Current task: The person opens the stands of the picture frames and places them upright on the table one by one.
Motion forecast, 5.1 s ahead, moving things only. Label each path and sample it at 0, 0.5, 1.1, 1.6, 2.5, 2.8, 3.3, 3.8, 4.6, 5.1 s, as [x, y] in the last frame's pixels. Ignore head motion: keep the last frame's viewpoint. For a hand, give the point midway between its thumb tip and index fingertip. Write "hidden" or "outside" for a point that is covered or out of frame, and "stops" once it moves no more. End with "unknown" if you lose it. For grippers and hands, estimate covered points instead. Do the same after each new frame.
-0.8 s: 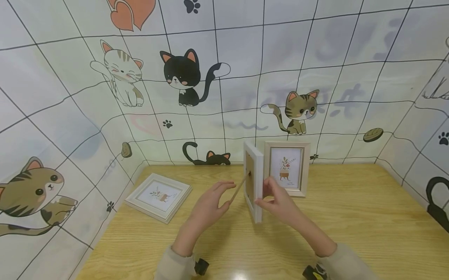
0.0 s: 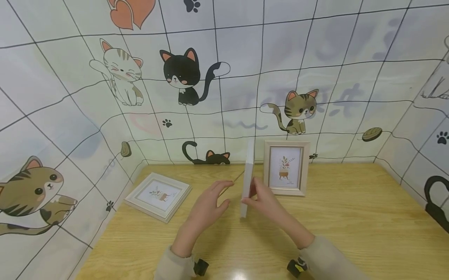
silver-white picture frame with pink flower print: [248, 178] [243, 174] [238, 174] [237, 176] [238, 177] [236, 178] [233, 171] stops
left hand: [234, 192] [232, 191] [227, 192] [222, 193] [213, 193] stops
right hand: [246, 193] [243, 192] [242, 196] [243, 198] [237, 157] [242, 157] [251, 158] [253, 162] [261, 162] [271, 170]

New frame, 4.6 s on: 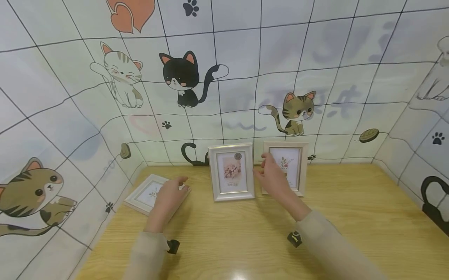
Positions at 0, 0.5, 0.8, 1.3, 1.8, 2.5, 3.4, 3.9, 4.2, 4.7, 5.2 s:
white picture frame with potted plant print: [156, 197] [157, 196] [158, 195] [157, 195] [159, 197] [164, 200] [165, 192] [167, 185] [165, 187] [162, 198] [160, 200]
left hand: [189, 182] [172, 181] [168, 182] [172, 183] [176, 187] [186, 189] [178, 185] [174, 171] [175, 176] [179, 192] [183, 197]
right hand: [260, 163] [269, 171] [272, 174] [272, 176] [275, 179] [277, 179] [275, 179] stops

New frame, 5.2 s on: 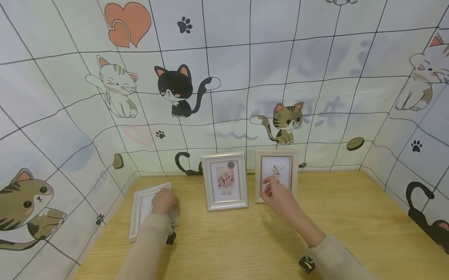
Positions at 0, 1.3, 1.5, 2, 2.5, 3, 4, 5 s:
white picture frame with potted plant print: [153, 211] [144, 204] [143, 203] [144, 195] [148, 180] [156, 184] [171, 189] [180, 195]
left hand: [176, 207] [161, 196] [158, 197] [152, 192] [151, 189] [160, 196] [175, 205] [185, 213]
right hand: [264, 188] [266, 191] [267, 191] [268, 191] [266, 192] [264, 193] [225, 198] [185, 192]

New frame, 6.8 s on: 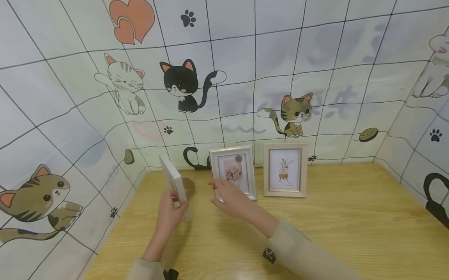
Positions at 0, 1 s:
left hand: [185, 200] [176, 183]
right hand: [212, 191] [224, 196]

